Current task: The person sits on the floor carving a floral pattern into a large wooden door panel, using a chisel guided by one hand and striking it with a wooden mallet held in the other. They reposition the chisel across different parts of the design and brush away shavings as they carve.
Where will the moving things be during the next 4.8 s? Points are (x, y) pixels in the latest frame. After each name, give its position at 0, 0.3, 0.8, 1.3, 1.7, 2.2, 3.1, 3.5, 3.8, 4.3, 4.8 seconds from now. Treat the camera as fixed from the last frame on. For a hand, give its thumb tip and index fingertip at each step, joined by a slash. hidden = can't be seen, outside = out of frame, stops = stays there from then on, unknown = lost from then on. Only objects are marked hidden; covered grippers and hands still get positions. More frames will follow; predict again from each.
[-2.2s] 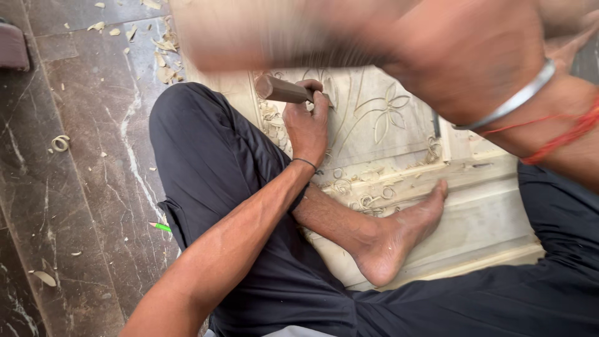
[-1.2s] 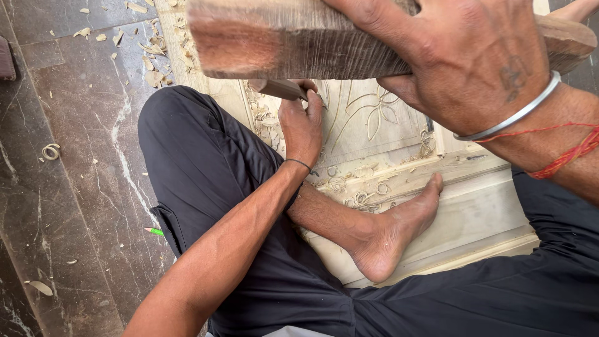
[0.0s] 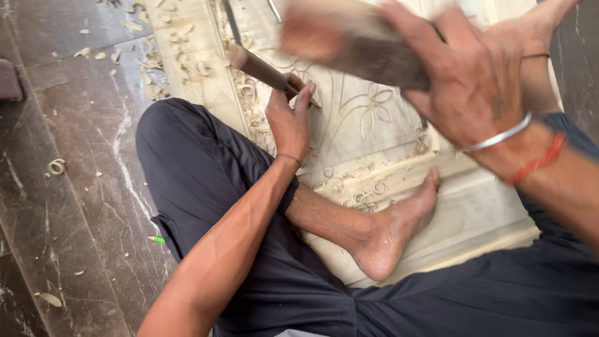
wooden block mallet: (384, 58) (407, 154) (390, 171) (398, 168) (404, 154) stops
wide flat chisel with wooden handle: (279, 81) (261, 72) (264, 62) (266, 50) (365, 132) (397, 144) (354, 160) (353, 163) (359, 162) stops
left hand: (311, 86)/(302, 92) (286, 66)/(285, 64) (297, 82)/(311, 73) (290, 65)/(292, 61) (354, 134)/(351, 127) (307, 106)/(299, 75) (309, 126)/(311, 129) (335, 129)/(338, 134) (339, 129)/(351, 132) (343, 129)/(353, 137) (340, 131)/(351, 137)
right hand: (414, 89)/(403, 21) (390, 157)/(413, 116) (373, 171)/(400, 139) (384, 154)/(416, 119) (481, 149)/(425, 131) (404, 159)/(394, 152) (359, 178)/(355, 157) (358, 178)/(356, 158) (365, 175)/(361, 155) (367, 181)/(363, 160) (367, 188)/(366, 165)

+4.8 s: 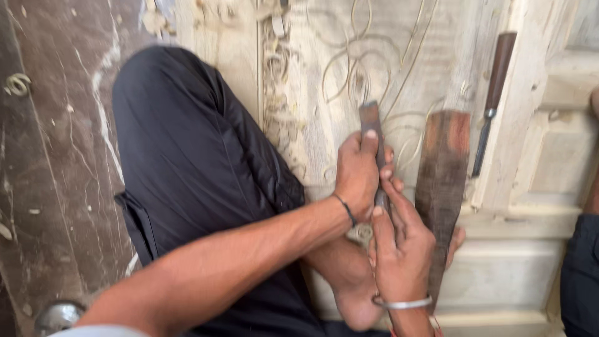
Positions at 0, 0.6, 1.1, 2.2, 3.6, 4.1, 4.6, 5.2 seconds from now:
wide flat chisel with wooden handle: (379, 178) (382, 174) (378, 169) (385, 175) (381, 166) (383, 163) (385, 152) (384, 140)
left hand: (371, 133)/(381, 144) (372, 129)/(384, 145) (368, 126)/(380, 143) (375, 124)/(383, 138) (371, 115)/(380, 127) (373, 113)/(387, 133) (371, 103)/(386, 130) (369, 95)/(381, 119)
right hand: (376, 213)/(384, 184) (381, 204)/(386, 172) (380, 203)/(385, 174) (386, 207)/(398, 178) (385, 194)/(395, 166) (384, 194)/(394, 166) (383, 187)/(395, 160) (381, 180)/(390, 154)

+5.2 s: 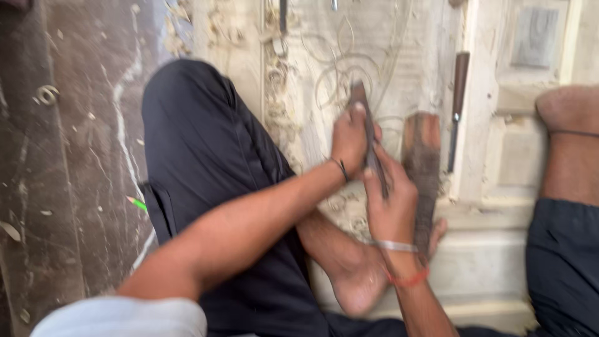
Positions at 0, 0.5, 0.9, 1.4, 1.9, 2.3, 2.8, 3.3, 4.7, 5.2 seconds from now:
wooden block mallet: (423, 185) (423, 185) (423, 185) (423, 185) (423, 185) (423, 185) (423, 185) (423, 185) (425, 210) (423, 210)
wide flat chisel with wooden handle: (371, 148) (398, 146) (391, 172) (397, 173) (392, 172) (385, 171) (388, 173) (361, 159) stops
small steel gouge: (334, 4) (334, 4) (334, 4) (334, 4) (334, 4) (334, 4) (334, 4) outside hidden (350, 13)
left hand: (355, 110)/(367, 131) (330, 95)/(337, 88) (335, 98)/(341, 83) (350, 95)/(351, 89) (342, 96)/(344, 90) (343, 95)/(345, 94) (316, 72)/(318, 49) outside (377, 65)/(379, 65) (357, 69)/(361, 65)
right hand: (370, 182)/(377, 159) (400, 174)/(403, 145) (391, 198)/(399, 170) (396, 197)/(406, 171) (390, 199)/(403, 173) (381, 196)/(397, 171) (384, 198)/(398, 174) (394, 188)/(402, 166) (415, 201)/(472, 168) (408, 206)/(465, 174)

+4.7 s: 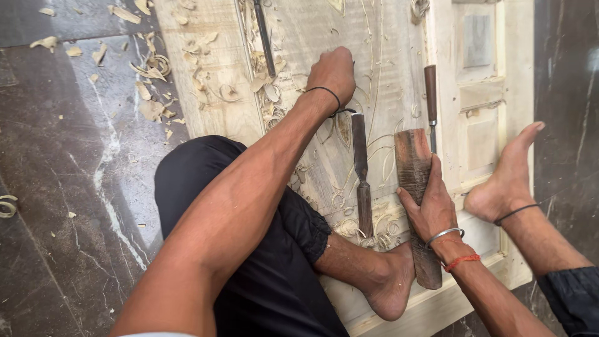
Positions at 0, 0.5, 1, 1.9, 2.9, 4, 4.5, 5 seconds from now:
wooden block mallet: (418, 204) (419, 207) (425, 209) (428, 70) (434, 71) (422, 73) (412, 73) (419, 78)
small steel gouge: hidden (345, 69) (352, 73) (348, 73) (360, 85) (347, 84) stops
left hand: (342, 74)/(342, 73) (325, 82)/(328, 78) (337, 75)/(339, 81) (334, 79)/(335, 81) (348, 98)/(347, 96) (342, 98)/(336, 98) (339, 100)/(331, 97) (341, 105)/(334, 99)
right hand: (400, 192)/(440, 154) (396, 200)/(437, 161) (404, 210)/(434, 173) (444, 97)/(444, 39) (449, 110)/(440, 53) (445, 111)/(439, 56) (446, 103)/(426, 49) (433, 103)/(440, 51)

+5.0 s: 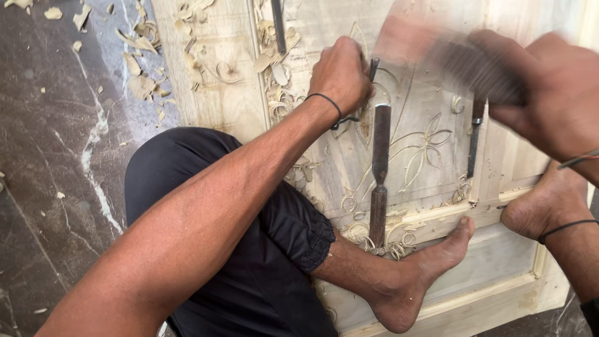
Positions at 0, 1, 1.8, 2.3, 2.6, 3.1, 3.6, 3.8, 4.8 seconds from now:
wooden block mallet: (468, 64) (498, 50) (452, 70) (505, 68) (493, 64) (469, 38) (484, 34) (463, 52) (508, 8)
small steel gouge: (373, 70) (373, 63) (366, 78) (366, 66) (349, 69) (355, 70) (375, 67) (374, 65) (382, 68)
left hand: (368, 87)/(360, 81) (376, 79)/(363, 72) (361, 94)/(357, 93) (371, 65)/(358, 60) (352, 70)/(344, 63) (360, 74)/(349, 73) (374, 80)/(366, 77) (374, 76)/(366, 79) (380, 81)/(374, 80)
right hand: (482, 95)/(503, 29) (500, 107)/(522, 26) (481, 114)/(472, 40) (510, 124)/(524, 46) (498, 119)/(515, 43) (476, 87)/(497, 5) (484, 88)/(485, 27) (492, 90)/(487, 24) (491, 69)/(497, 22)

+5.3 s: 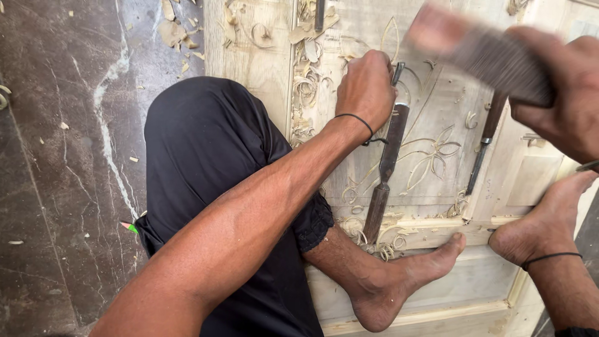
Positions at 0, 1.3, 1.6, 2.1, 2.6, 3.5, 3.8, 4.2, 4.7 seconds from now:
wooden block mallet: (491, 58) (508, 66) (483, 62) (478, 69) (518, 130) (474, 167) stops
wide flat chisel with wooden handle: (385, 177) (385, 177) (385, 177) (385, 177) (385, 177) (385, 177) (403, 178) (422, 190) (426, 184)
small steel gouge: (397, 74) (394, 59) (385, 70) (386, 75) (407, 90) (395, 44) (375, 11) outside outside
left hand: (392, 86)/(385, 87) (390, 72)/(379, 72) (384, 87)/(374, 88) (380, 91)/(369, 85) (398, 95)/(397, 99) (387, 61)/(376, 59) (365, 32)/(359, 24) (396, 19)/(398, 11) (367, 95)/(368, 95)
right hand: (513, 107)/(516, 39) (510, 123)/(536, 52) (501, 107)/(517, 32) (479, 111)/(496, 33) (516, 180)/(538, 117) (376, 180)/(398, 152) (387, 174)/(404, 145) (404, 182)/(409, 155) (410, 179)/(424, 155)

